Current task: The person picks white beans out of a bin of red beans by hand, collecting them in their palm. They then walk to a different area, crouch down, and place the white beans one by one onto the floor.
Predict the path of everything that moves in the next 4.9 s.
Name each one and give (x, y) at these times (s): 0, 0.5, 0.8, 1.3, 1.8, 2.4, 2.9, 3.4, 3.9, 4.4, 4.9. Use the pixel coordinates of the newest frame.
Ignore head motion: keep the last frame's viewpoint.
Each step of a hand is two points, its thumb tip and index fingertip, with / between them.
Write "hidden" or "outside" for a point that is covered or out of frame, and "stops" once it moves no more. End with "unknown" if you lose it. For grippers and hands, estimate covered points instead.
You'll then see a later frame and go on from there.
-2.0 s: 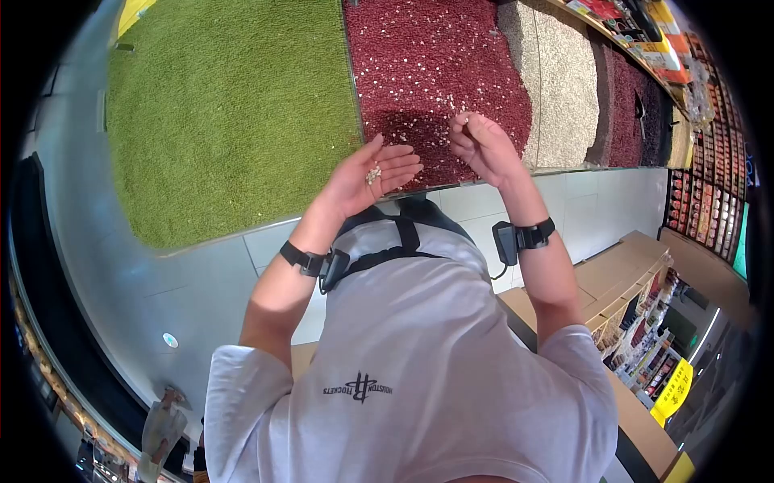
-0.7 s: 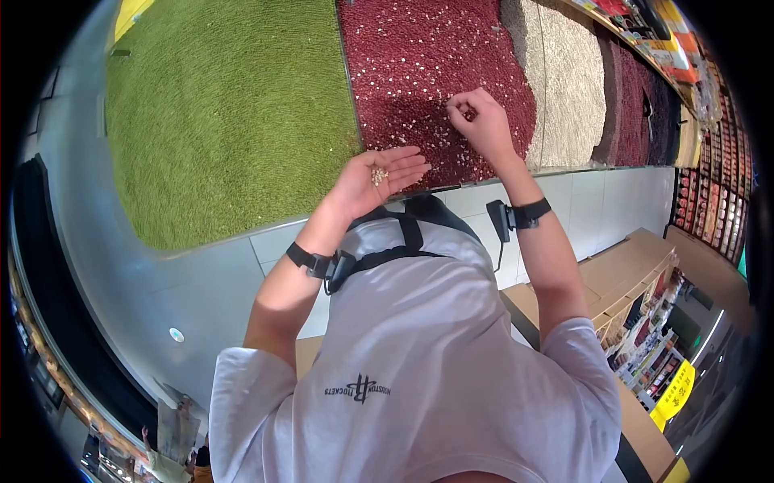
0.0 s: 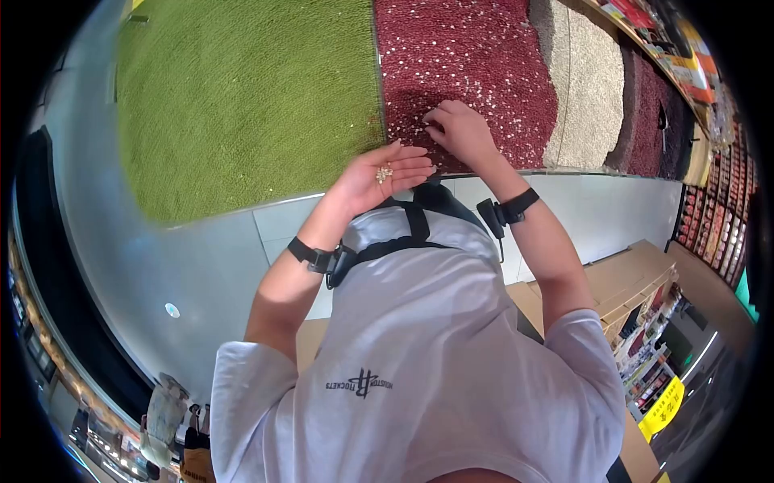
handful of white beans: (383, 175) (374, 175) (387, 168) (402, 158) (386, 163) (367, 170) (382, 163) (373, 169) (356, 175) (359, 172) (374, 159)
left hand: (396, 139)/(422, 150) (385, 139)/(412, 149) (399, 134)/(426, 144) (412, 123)/(440, 136) unknown
right hand: (433, 126)/(432, 117) (430, 122)/(429, 117) (459, 119)/(457, 116) (450, 148)/(446, 139) (442, 120)/(445, 114) (460, 110)/(455, 110) (494, 110)/(483, 116) (442, 116)/(437, 105) (433, 113)/(431, 108) (464, 99)/(453, 93) (474, 104)/(463, 95)

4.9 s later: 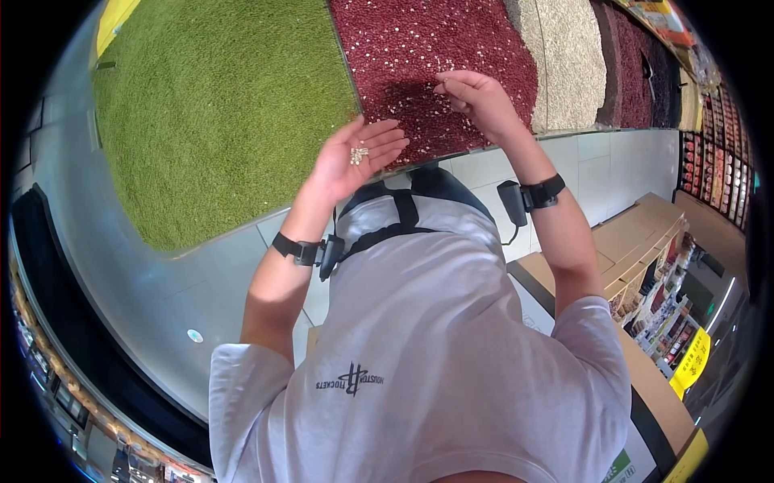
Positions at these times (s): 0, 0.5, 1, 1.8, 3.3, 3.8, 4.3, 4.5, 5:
handful of white beans: (358, 155) (360, 156) (365, 161) (348, 174) (357, 168) (358, 163) (353, 165) (349, 170) (342, 173)
left hand: (362, 114)/(396, 121) (362, 117)/(395, 124) (366, 124)/(396, 129) (350, 138)/(381, 144) (360, 129)/(392, 136) (363, 126)/(394, 133) (356, 127)/(391, 135) (352, 132)/(386, 139) (344, 135)/(379, 141)
right hand: (448, 81)/(435, 75) (458, 77)/(443, 74) (396, 143)/(392, 135) (399, 123)/(399, 119) (437, 88)/(427, 90) (419, 105)/(413, 104) (406, 112)/(402, 104) (392, 116)/(391, 110) (396, 113)/(394, 108)

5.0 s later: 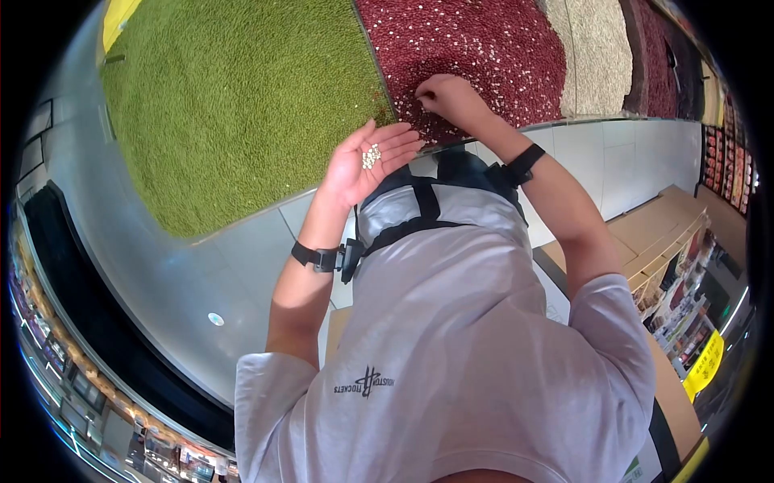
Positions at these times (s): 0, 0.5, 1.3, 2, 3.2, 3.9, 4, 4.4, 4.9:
left hand: (371, 117)/(408, 123) (387, 112)/(423, 120) (388, 126)/(410, 121) (382, 141)/(407, 124) (395, 129)/(419, 120) (381, 124)/(413, 133) stops
right hand: (425, 95)/(422, 90) (474, 92)/(459, 82) (414, 110)/(415, 102) (420, 107)/(415, 98) (458, 83)/(455, 81) (405, 113)/(404, 105) (403, 111)/(402, 103) (403, 109)/(399, 103) (449, 83)/(442, 80)

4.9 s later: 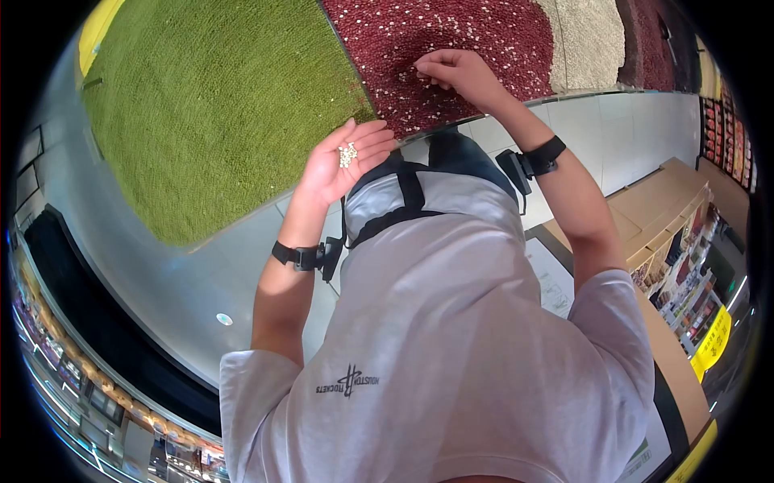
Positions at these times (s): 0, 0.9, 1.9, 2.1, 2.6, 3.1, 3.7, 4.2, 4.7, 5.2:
left hand: (350, 117)/(383, 120) (352, 115)/(385, 119) (352, 117)/(385, 118) (354, 116)/(386, 118) (349, 115)/(381, 115) (347, 119)/(379, 118) (337, 118)/(367, 106) (354, 123)/(366, 99) (337, 120)/(357, 100) (355, 113)/(372, 92)
right hand: (422, 67)/(416, 64) (447, 91)/(445, 100) (418, 61)/(407, 53) (434, 35)/(414, 36) (480, 72)/(462, 69) (433, 100)/(429, 103) (471, 62)/(459, 56) (379, 70)/(381, 63) (374, 71)/(374, 66) (443, 23)/(429, 26)

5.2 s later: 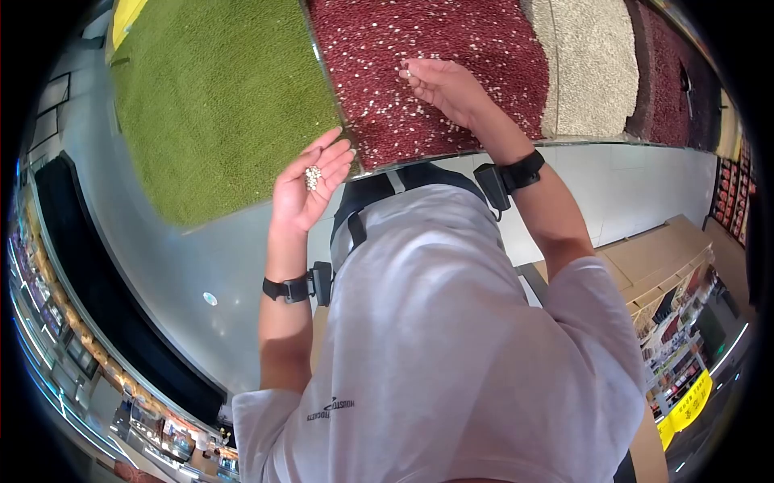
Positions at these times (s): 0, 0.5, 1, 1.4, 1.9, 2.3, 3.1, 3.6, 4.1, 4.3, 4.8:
handful of white beans: (313, 178) (345, 167) (366, 158) (331, 178) (317, 180) (326, 174) (348, 163) (343, 161) (345, 159) (336, 165) (319, 174)
left hand: (314, 148)/(336, 127) (350, 135)/(374, 119) (360, 117)/(394, 121) (331, 144)/(356, 132) (317, 147)/(341, 134) (326, 140)/(353, 130) (354, 130)/(378, 121) (348, 128)/(371, 118) (337, 122)/(370, 120) (326, 132)/(361, 129) (308, 143)/(341, 137)
right hand: (414, 62)/(404, 64) (449, 65)/(435, 60) (390, 135)/(375, 121) (387, 114)/(385, 103) (383, 111)/(382, 104) (399, 93)/(392, 77) (428, 74)/(414, 72) (410, 84)/(408, 78) (371, 118)/(357, 106) (376, 104)/(373, 94) (369, 107)/(370, 98)

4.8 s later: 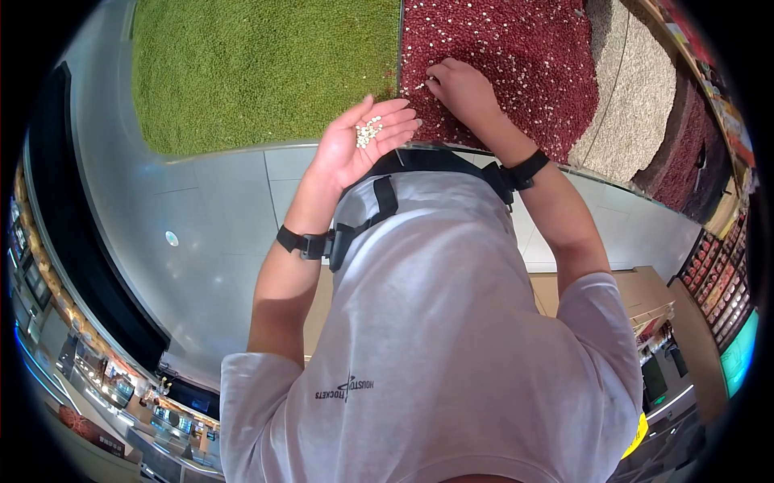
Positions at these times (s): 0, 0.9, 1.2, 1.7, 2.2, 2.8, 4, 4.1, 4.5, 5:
handful of white beans: (368, 132) (397, 126) (404, 130) (408, 137) (369, 143) (356, 134) (402, 143) (397, 147) (385, 148) (401, 143)
left hand: (368, 94)/(405, 101) (403, 89)/(434, 100) (410, 94)/(440, 104) (409, 99)/(442, 110) (373, 110)/(404, 115) (359, 100)/(391, 107) (411, 109)/(438, 115) (409, 116)/(433, 115) (394, 125)/(423, 116) (401, 103)/(430, 116)
right hand: (432, 80)/(435, 73) (506, 69)/(489, 69) (512, 73)/(494, 71) (441, 125)/(434, 116) (422, 91)/(424, 83) (428, 88)/(428, 84) (441, 89)/(441, 83) (437, 87)/(437, 81) (434, 89)/(434, 84) (425, 137)/(415, 127)

